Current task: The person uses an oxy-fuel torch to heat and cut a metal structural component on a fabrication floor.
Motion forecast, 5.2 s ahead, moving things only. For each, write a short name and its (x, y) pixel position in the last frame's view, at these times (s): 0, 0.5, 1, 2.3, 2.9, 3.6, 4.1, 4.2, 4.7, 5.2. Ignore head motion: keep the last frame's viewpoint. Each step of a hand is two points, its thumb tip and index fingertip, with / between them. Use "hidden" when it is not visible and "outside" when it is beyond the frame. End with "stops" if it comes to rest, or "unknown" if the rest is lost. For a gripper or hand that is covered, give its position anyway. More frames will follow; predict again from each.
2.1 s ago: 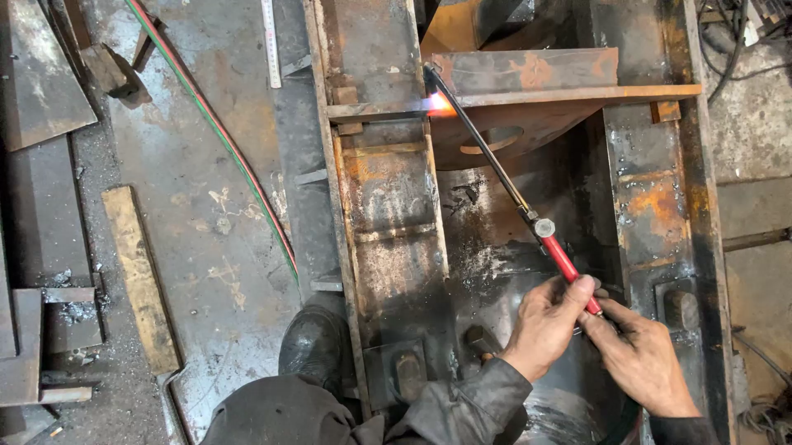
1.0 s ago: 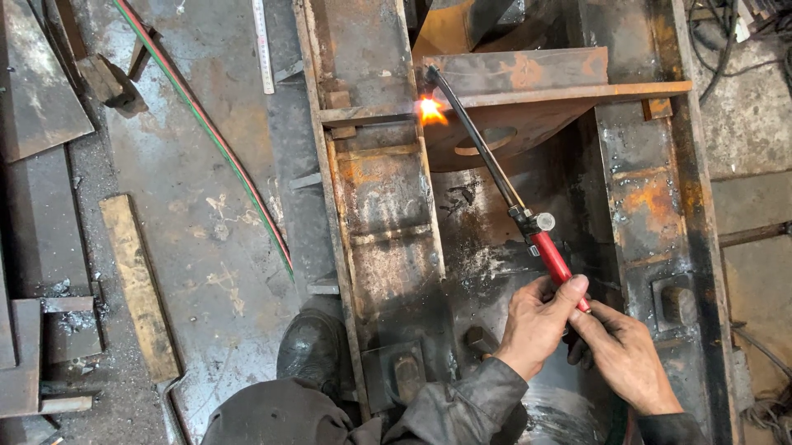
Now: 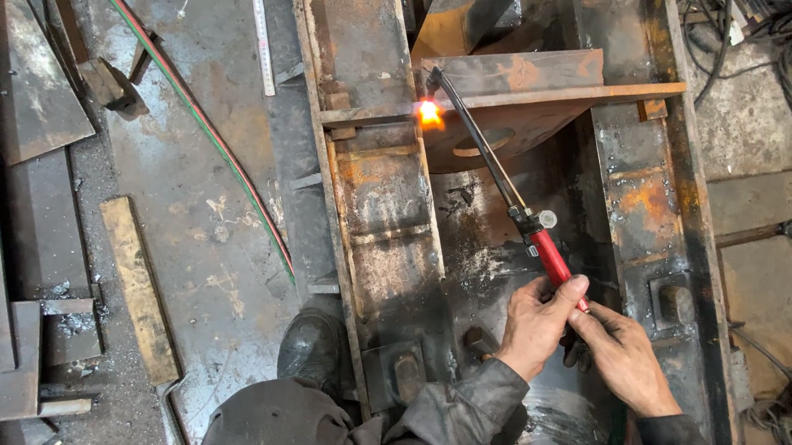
oxy-fuel torch with red handle: (528, 222) (516, 217) (520, 215) (517, 210) stops
left hand: (580, 282)/(579, 296) (568, 275)/(568, 291) (571, 273)/(570, 292) (566, 269)/(568, 284) stops
right hand: (575, 313)/(565, 312) (566, 306)/(553, 313) (567, 305)/(554, 310) (563, 300)/(549, 309) (562, 297)/(547, 306) (561, 296)/(550, 305) stops

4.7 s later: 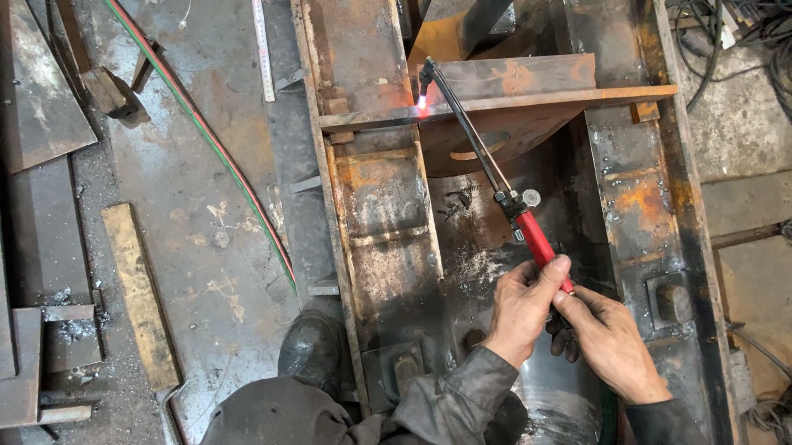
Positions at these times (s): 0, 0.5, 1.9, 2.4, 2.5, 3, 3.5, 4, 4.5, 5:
oxy-fuel torch with red handle: (514, 206) (514, 207) (518, 207) (518, 207) (517, 206) (517, 207) (525, 221) stops
left hand: (561, 262)/(563, 281) (561, 262)/(563, 282) (568, 265)/(567, 283) (567, 266)/(566, 285) (566, 265)/(568, 282) (565, 264)/(566, 281) (573, 278)/(573, 294) stops
right hand: (556, 290)/(544, 304) (556, 290)/(543, 303) (562, 293)/(550, 307) (563, 297)/(550, 306) (562, 296)/(549, 302) (559, 292)/(548, 306) (564, 311)/(557, 317) stops

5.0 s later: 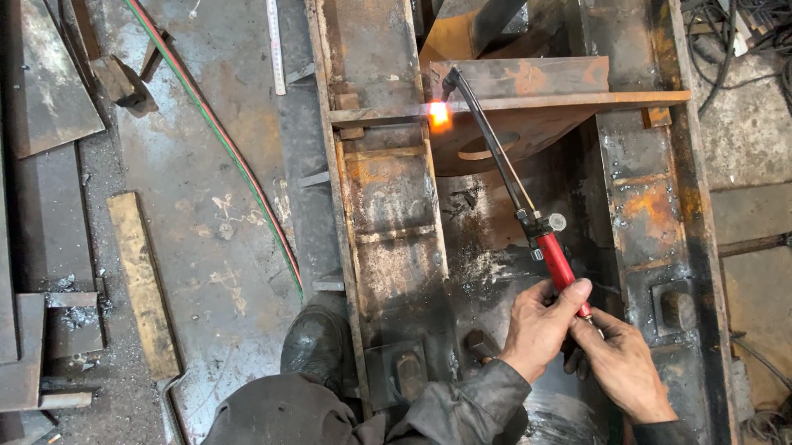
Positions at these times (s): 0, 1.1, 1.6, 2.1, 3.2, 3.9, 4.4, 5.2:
oxy-fuel torch with red handle: (536, 226) (536, 225) (537, 223) (538, 222) (534, 222) (529, 221) (523, 214) (515, 213)
left hand: (583, 286)/(582, 298) (582, 285)/(582, 300) (584, 283)/(582, 294) (585, 283)/(582, 296) (579, 281)/(579, 296) (574, 280)/(573, 297) (566, 272)/(563, 294) (556, 268)/(558, 288)
right hand: (573, 317)/(564, 325) (573, 318)/(564, 324) (573, 316)/(561, 324) (574, 315)/(564, 324) (569, 317)/(556, 324) (564, 316)/(553, 316) (558, 306)/(546, 310) (549, 300)/(540, 307)

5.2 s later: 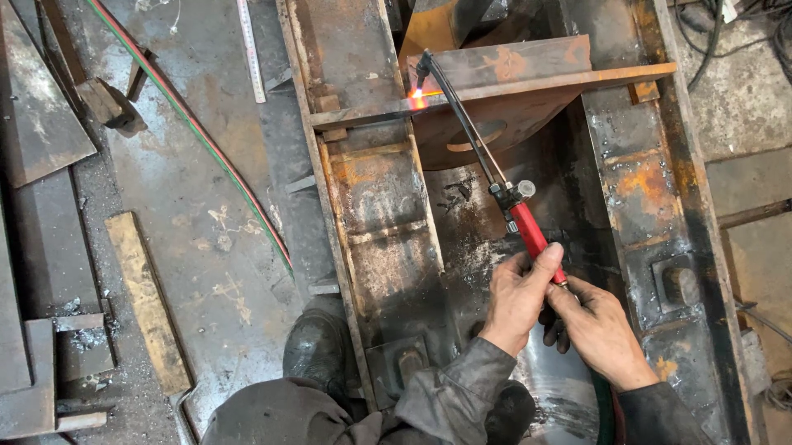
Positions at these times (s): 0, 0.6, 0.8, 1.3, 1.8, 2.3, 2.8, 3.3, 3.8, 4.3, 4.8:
oxy-fuel torch with red handle: (507, 198) (505, 199) (504, 198) (524, 211) (530, 210) (487, 212) (470, 212) (466, 214) (459, 213) stops
left hand: (551, 250)/(556, 271) (552, 251)/(556, 268) (552, 250)/(555, 268) (570, 268)/(566, 279) (537, 269)/(495, 275) (517, 255)/(475, 250) (487, 274)/(445, 253) (494, 282)/(452, 262) stops
right hand: (548, 283)/(541, 291) (548, 283)/(544, 287) (547, 284)/(543, 287) (562, 300)/(548, 306) (503, 288)/(477, 293) (439, 281)/(411, 283) (444, 269)/(413, 269) (432, 277)/(408, 268) (423, 275)/(401, 267) (424, 280)/(398, 269) (415, 280)/(388, 273)

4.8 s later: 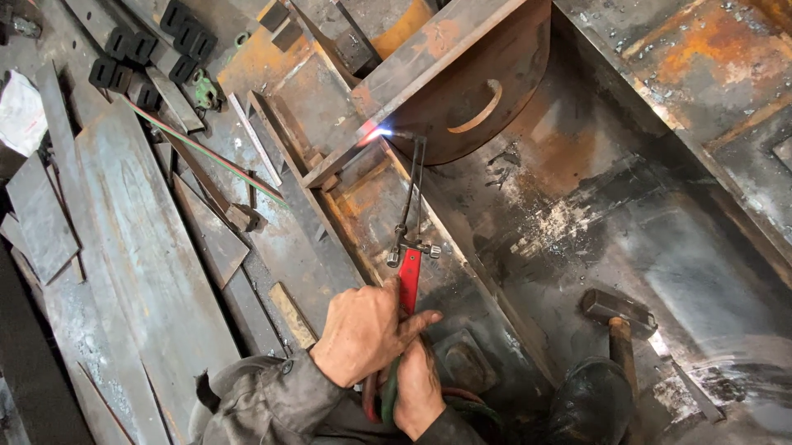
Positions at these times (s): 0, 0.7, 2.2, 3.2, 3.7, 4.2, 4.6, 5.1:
oxy-fuel torch with red handle: (411, 244) (409, 244) (412, 242) (414, 246) (414, 255) (416, 259) (410, 260) (407, 259)
left hand: (438, 320)/(388, 302) (436, 321)/(387, 307) (436, 314)/(388, 305) (444, 314)/(402, 306) (459, 322)/(423, 319) (454, 328)/(415, 326) (436, 337)/(387, 336) (430, 330)/(382, 326)

